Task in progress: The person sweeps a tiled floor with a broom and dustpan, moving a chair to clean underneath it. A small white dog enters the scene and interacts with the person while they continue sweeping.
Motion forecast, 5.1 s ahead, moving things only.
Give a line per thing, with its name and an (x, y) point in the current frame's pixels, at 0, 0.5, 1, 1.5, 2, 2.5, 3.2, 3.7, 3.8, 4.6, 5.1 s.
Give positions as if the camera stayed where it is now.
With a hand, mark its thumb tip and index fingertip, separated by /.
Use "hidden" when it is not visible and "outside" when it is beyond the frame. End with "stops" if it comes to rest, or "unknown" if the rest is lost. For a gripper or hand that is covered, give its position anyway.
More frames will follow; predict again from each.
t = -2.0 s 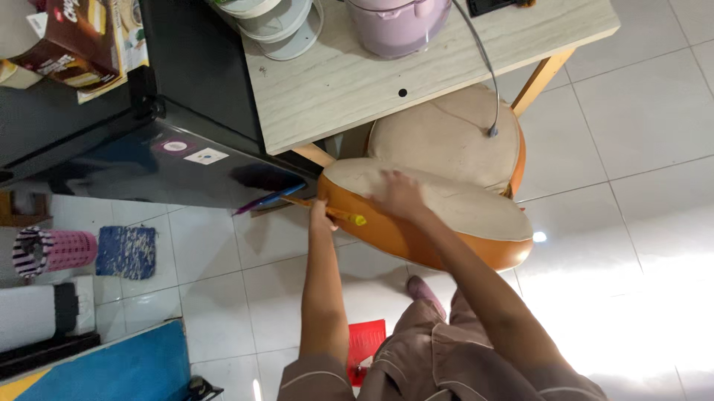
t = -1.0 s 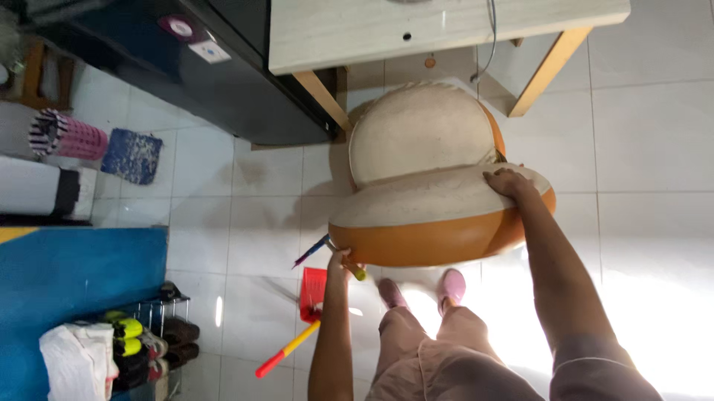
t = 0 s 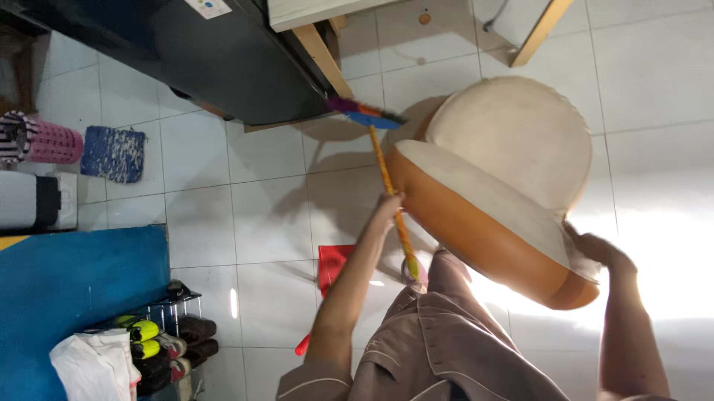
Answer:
orange and beige padded chair: (496, 189) (502, 190) (505, 183) (503, 189) (539, 191) (573, 206) (541, 146) stops
multicolored broom with orange handle: (379, 162) (379, 184) (332, 178) (330, 134) (358, 116) (368, 118) (435, 52) (442, 61) (439, 59) (419, 46) (401, 43)
gray power cord with plug: (498, 12) (498, 12) (498, 12) (498, 12) (498, 12) (498, 12) (498, 12) (498, 12) outside outside outside
left hand: (403, 191)/(402, 191) (395, 203)/(398, 202) (356, 174)/(361, 177) (346, 136)/(355, 139) (371, 120)/(380, 124) (383, 115)/(387, 117) (450, 55)/(453, 55) (451, 63)/(453, 64) (452, 62)/(453, 64) (432, 47)/(438, 45) (417, 43)/(416, 42)
right hand: (557, 216)/(573, 216) (390, 183)/(395, 162) (378, 179)/(383, 158) (372, 169)/(381, 155) (416, 151)/(435, 148) (457, 152)/(477, 153) outside outside outside outside outside

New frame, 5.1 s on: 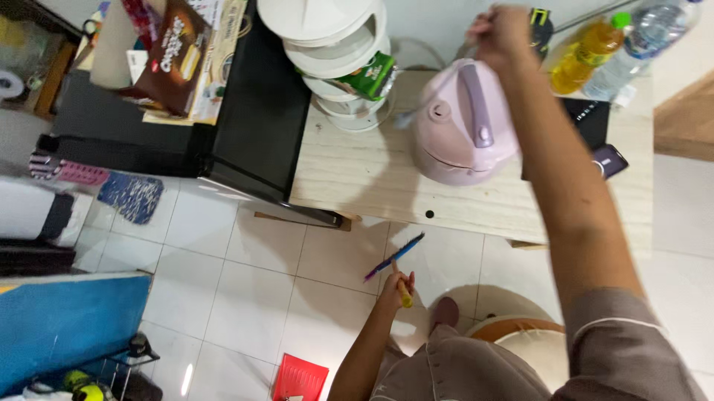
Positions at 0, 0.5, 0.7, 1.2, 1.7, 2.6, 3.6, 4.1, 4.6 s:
multicolored broom with orange handle: (395, 267) (389, 277) (395, 274) (404, 267) (394, 270) (369, 269) (346, 266) (349, 265) (340, 270)
gray power cord with plug: (435, 89) (428, 57) hidden hidden hidden hidden hidden hidden hidden
lilac rice cooker: (465, 120) (477, 123) (473, 121) (442, 124) stops
left hand: (409, 273)/(408, 273) (399, 274)/(399, 278) (406, 277)/(411, 276) (412, 275)/(418, 273) (403, 281)/(406, 278) (378, 279)/(382, 277) (354, 273)/(358, 271) (358, 277)/(358, 275) (351, 282)/(354, 280)
right hand: (491, 5)/(492, 11) (477, 149)/(509, 126) (455, 167)/(519, 128) (494, 160)/(510, 143) (477, 158)/(495, 144) (382, 190)/(381, 178) (388, 162)/(390, 150) (348, 161)/(347, 148) (340, 124)/(339, 115)

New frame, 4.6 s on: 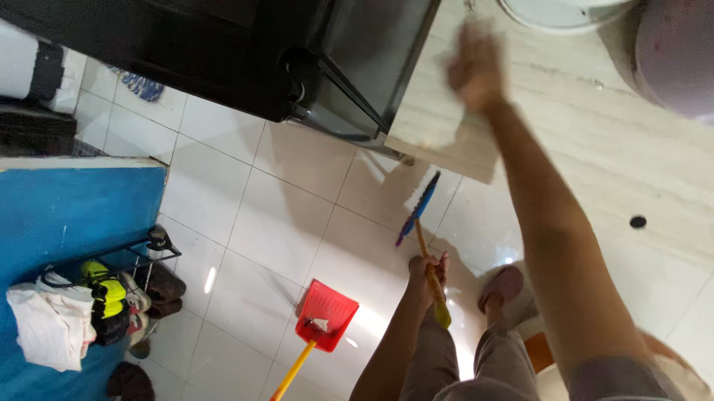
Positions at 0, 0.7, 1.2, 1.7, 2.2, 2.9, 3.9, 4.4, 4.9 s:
multicolored broom with orange handle: (422, 239) (463, 271) (597, 294) (511, 287) (594, 245) (525, 217) (569, 192) (585, 208) (541, 253)
small round brown disc: hidden hidden hidden hidden hidden hidden hidden (583, 254) outside
left hand: (435, 260)/(439, 258) (495, 314)/(488, 311) (474, 313)/(467, 304) (444, 310)/(446, 312) (410, 287)/(410, 288) (503, 202)/(497, 199) (524, 114)/(528, 106) (581, 247)/(585, 245) outside
right hand: (491, 5)/outside (501, 330)/(485, 319) (574, 325)/(566, 329) (518, 377)/(511, 376) (566, 245)/(564, 245) (485, 216)/(484, 221) (507, 199)/(500, 206) (539, 214)/(532, 216) (512, 277)/(519, 275)

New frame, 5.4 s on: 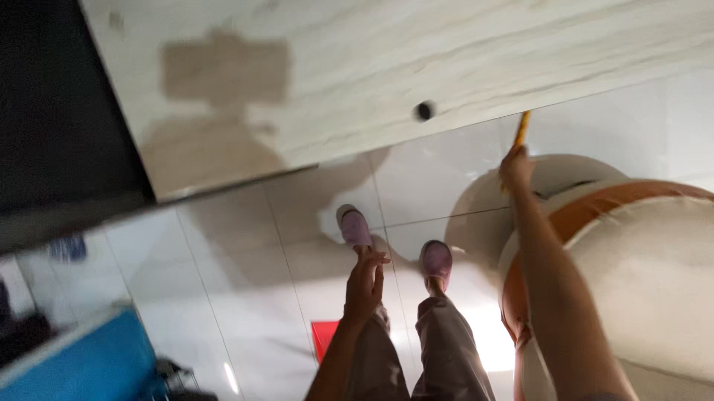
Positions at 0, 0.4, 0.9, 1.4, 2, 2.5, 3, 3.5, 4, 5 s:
multicolored broom with orange handle: (522, 128) (413, 134) (408, 150) (420, 207) (397, 261) (300, 291) (430, 243) (438, 232) (540, 176) (436, 231)
red dustpan with long yellow handle: (325, 339) (325, 339) (325, 339) (334, 351) (333, 353) (339, 318) (364, 270) (379, 258) (379, 255) (360, 274)
left hand: (382, 266)/(383, 257) (390, 288)/(388, 277) (340, 371)/(336, 364) outside outside outside (365, 394)/outside (365, 363)/(374, 379) (356, 342)/(362, 343) (349, 358)/(352, 355)
right hand: (505, 140)/(499, 149) (419, 166)/(429, 157) (448, 192)/(440, 173) (506, 263)/(493, 244) (437, 323)/(426, 302) (371, 301)/(370, 287) (515, 317)/(515, 326) (461, 293)/(458, 305) (557, 250)/(569, 230) (490, 297)/(487, 271)

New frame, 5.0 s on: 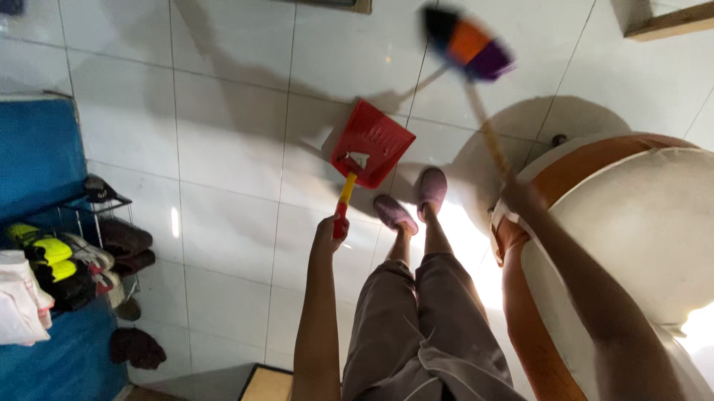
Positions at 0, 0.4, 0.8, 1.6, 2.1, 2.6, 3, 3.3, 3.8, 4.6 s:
multicolored broom with orange handle: (481, 115) (474, 120) (427, 154) (481, 188) (455, 175) (571, 122) outside (451, 74) (365, 106) (403, 165)
red dustpan with long yellow handle: (371, 144) (364, 148) (345, 162) (354, 172) (357, 163) (356, 152) (336, 151) (335, 178) (325, 217) (321, 219)
left hand: (339, 213)/(340, 214) (329, 226)/(332, 228) (314, 237)/(316, 237) (307, 239)/(308, 240) (315, 240)/(319, 241) (325, 243)/(331, 245) (322, 264)/(327, 263) (323, 282)/(328, 281) (315, 322)/(324, 321) (298, 308)/(303, 311)
right hand: (504, 193)/(511, 170) (545, 215)/(543, 198) (464, 227)/(460, 209) (469, 251)/(468, 234) (521, 287)/(524, 272) (547, 144)/(558, 137) (475, 39)/(484, 28) (479, 131)/(484, 117) (423, 161)/(426, 146) (499, 247)/(501, 234)

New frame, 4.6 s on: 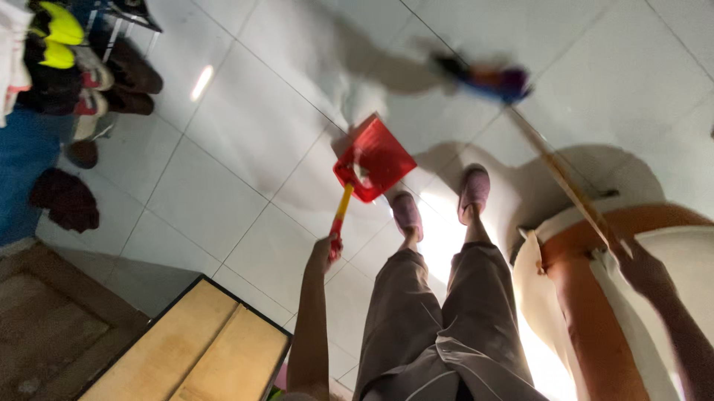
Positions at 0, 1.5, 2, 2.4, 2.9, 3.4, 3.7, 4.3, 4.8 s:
orange and beige padded chair: (625, 306) (625, 306) (625, 306) (625, 306) (625, 306) (625, 306) (590, 306) (577, 304) (579, 286)
multicolored broom with orange handle: (533, 139) (413, 205) (407, 170) (375, 225) (433, 198) (562, 293) (609, 332) (625, 322) (554, 295)
red dustpan with long yellow handle: (374, 160) (351, 189) (343, 204) stops
left hand: (338, 230)/(340, 236) (319, 262)/(324, 264) (321, 281)/(330, 281) (317, 290)/(321, 293) (445, 220)/(451, 223) (600, 294)/(605, 305) (659, 332)/(681, 333) (673, 347)/(646, 319) (608, 324)/(591, 307)
right hand: (598, 254)/(606, 243) (504, 273)/(499, 256) (454, 221)/(452, 209) (462, 293)/(457, 281) (454, 266)/(450, 252) (699, 392)/(687, 372) outside outside outside

